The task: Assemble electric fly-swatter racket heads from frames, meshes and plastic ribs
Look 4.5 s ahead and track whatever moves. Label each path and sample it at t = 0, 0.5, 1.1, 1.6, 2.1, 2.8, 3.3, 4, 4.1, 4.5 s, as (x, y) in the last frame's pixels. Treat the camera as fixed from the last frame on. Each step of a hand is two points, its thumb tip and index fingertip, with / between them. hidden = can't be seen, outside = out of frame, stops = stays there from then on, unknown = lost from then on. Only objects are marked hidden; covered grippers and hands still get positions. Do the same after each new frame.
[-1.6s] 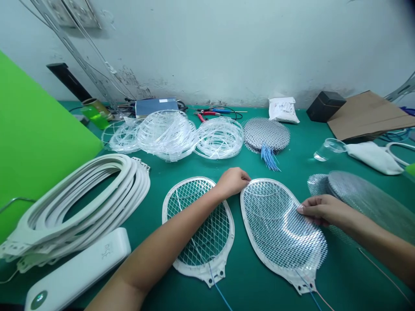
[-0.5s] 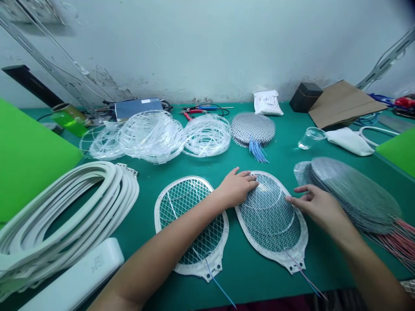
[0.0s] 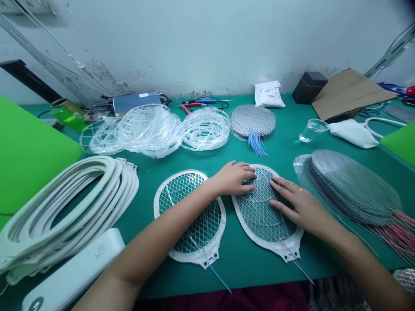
oval metal mesh with red wire: (266, 205) (269, 204) (276, 204) (274, 205) stops
left hand: (253, 187)/(258, 179) (276, 225)/(275, 221) (271, 247)/(290, 247) (270, 250)/(292, 251) (274, 254)/(293, 255) (263, 242)/(276, 240) (271, 243)/(280, 239) (269, 261)/(289, 250) (274, 270)/(286, 255) (267, 294)/(266, 258)
right hand: (273, 203)/(269, 182) (284, 225)/(276, 221) (312, 276)/(297, 262) (303, 277)/(289, 266) (302, 278)/(291, 263) (278, 204)/(269, 187) (247, 194)/(243, 171) (248, 207)/(245, 180) (251, 202)/(247, 180) (303, 255)/(294, 237)

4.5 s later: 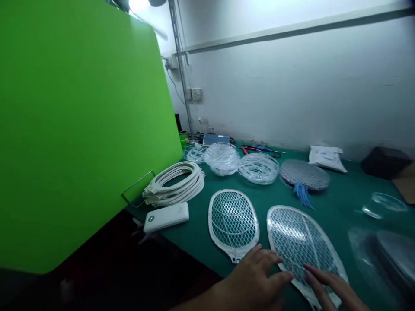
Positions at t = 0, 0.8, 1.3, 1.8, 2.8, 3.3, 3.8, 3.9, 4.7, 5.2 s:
white racket frame with mesh and blue wire: (233, 221) (248, 210) (312, 217) (313, 246) (319, 248) (326, 247) (321, 252) (319, 251) (310, 250) (308, 250)
left hand: (284, 302)/(290, 274) (245, 250)/(243, 219) (279, 215)/(276, 206) (280, 218)/(265, 208) (284, 223)/(274, 215) (283, 218)/(279, 215) (288, 230)/(275, 224) (289, 232)/(274, 226) (280, 228)/(274, 218) (275, 226)/(274, 224)
right hand: (331, 293)/(325, 276) (263, 207)/(263, 211) (355, 221)/(349, 207) (325, 221)/(324, 216) unknown

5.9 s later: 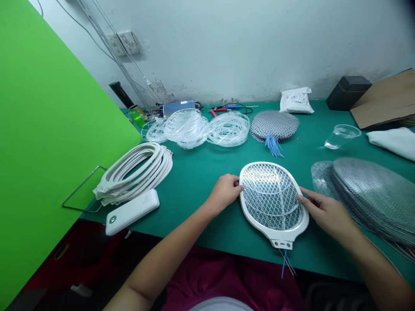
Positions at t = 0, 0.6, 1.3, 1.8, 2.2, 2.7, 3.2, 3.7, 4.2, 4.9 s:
white racket frame with mesh and blue wire: (273, 200) (268, 197) (265, 197) (265, 200) (266, 200) (267, 200) (269, 200) (257, 199) (257, 200) (271, 198)
white racket frame with plastic ribs: (272, 202) (272, 202) (272, 202) (266, 205) (267, 203) (266, 202) (263, 202) (248, 200) (249, 201) (268, 199)
left hand: (243, 187)/(244, 186) (242, 187)/(244, 184) (238, 180)/(234, 180) (244, 195)/(247, 179) (251, 201)/(245, 178) (229, 179)/(233, 176) (241, 217)/(249, 202) (240, 219)/(246, 197) (240, 223)/(247, 206) (240, 205)/(248, 198)
right hand: (298, 195)/(296, 187) (297, 195)/(291, 187) (292, 193)/(288, 186) (288, 200)/(281, 184) (284, 200)/(281, 185) (288, 200)/(289, 185) (288, 198)/(300, 193) (252, 220)/(251, 209) (251, 220)/(252, 208) (249, 211)/(247, 208)

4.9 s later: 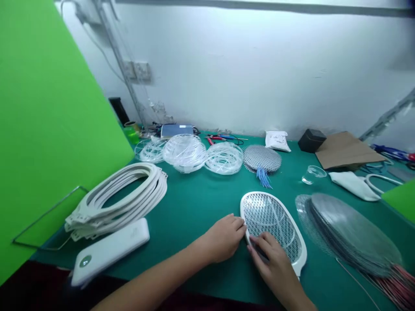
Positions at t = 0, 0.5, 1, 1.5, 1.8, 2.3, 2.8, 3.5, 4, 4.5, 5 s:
white racket frame with mesh and blue wire: (272, 232) (272, 231) (274, 231) (277, 232) (276, 224) (273, 224) (273, 223) (274, 224) (271, 225) (256, 231) (257, 228)
white racket frame with plastic ribs: (272, 233) (271, 233) (272, 234) (275, 233) (274, 225) (272, 225) (273, 225) (274, 225) (271, 227) (256, 232) (257, 230)
left hand: (243, 239)/(250, 230) (239, 235)/(253, 226) (245, 231)/(251, 227) (250, 233)/(251, 231) (249, 235)/(254, 234) (253, 235)/(248, 237) (256, 240)/(255, 238) (255, 253)/(264, 240) (253, 250)/(252, 234) (250, 209)/(248, 193) (250, 210)/(249, 193)
right hand: (253, 246)/(249, 242) (293, 231)/(288, 217) (293, 226)/(286, 221) (258, 254)/(251, 242) (285, 259)/(270, 249) (266, 249)/(255, 235) (259, 244)/(247, 241) (291, 275)/(281, 258) (263, 275)/(263, 257) (252, 206)/(247, 191) (253, 208)/(248, 192)

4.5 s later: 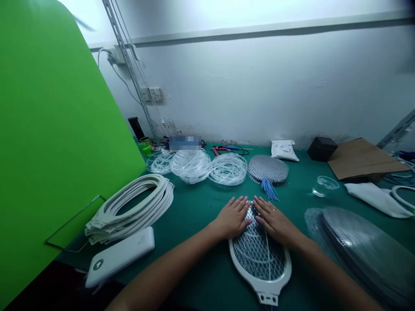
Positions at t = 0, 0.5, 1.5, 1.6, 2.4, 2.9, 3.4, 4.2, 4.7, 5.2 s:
white racket frame with mesh and blue wire: (259, 246) (261, 244) (255, 253) (261, 254) (255, 242) (259, 251) (258, 257) (252, 244) (271, 232) (276, 211)
white racket frame with plastic ribs: (259, 248) (261, 245) (255, 255) (261, 256) (255, 244) (259, 253) (258, 259) (251, 246) (271, 232) (275, 213)
left hand: (253, 222)/(252, 205) (254, 224)/(253, 205) (222, 230)/(224, 210) (222, 243)/(221, 218) unknown
right hand: (255, 219)/(251, 203) (257, 221)/(253, 204) (252, 255)/(261, 228) (238, 265)/(244, 238) (236, 215)/(232, 199) (264, 232)/(269, 213) (251, 267)/(265, 243) (299, 256)/(306, 235) unknown

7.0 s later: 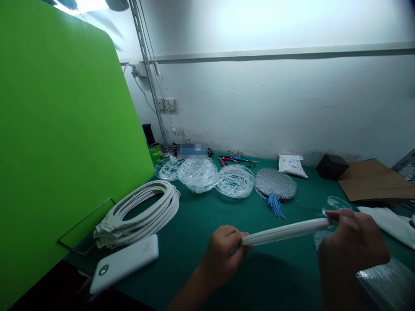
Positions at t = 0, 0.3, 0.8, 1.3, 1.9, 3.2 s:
white racket frame with mesh and blue wire: (285, 232) (271, 244) (265, 242) (272, 248) (277, 227) (273, 253)
white racket frame with plastic ribs: (285, 233) (271, 246) (265, 244) (272, 250) (278, 228) (273, 255)
left hand: (253, 246)/(253, 238) (262, 254)/(259, 254) (269, 265)/(264, 275) (268, 276)/(254, 269) (259, 259)/(254, 270) (235, 231)/(238, 268)
right hand: (343, 216)/(323, 216) (274, 219)/(275, 235) (262, 234)/(270, 257) (271, 219)/(284, 241) (243, 232)/(250, 247) (292, 291)/outside

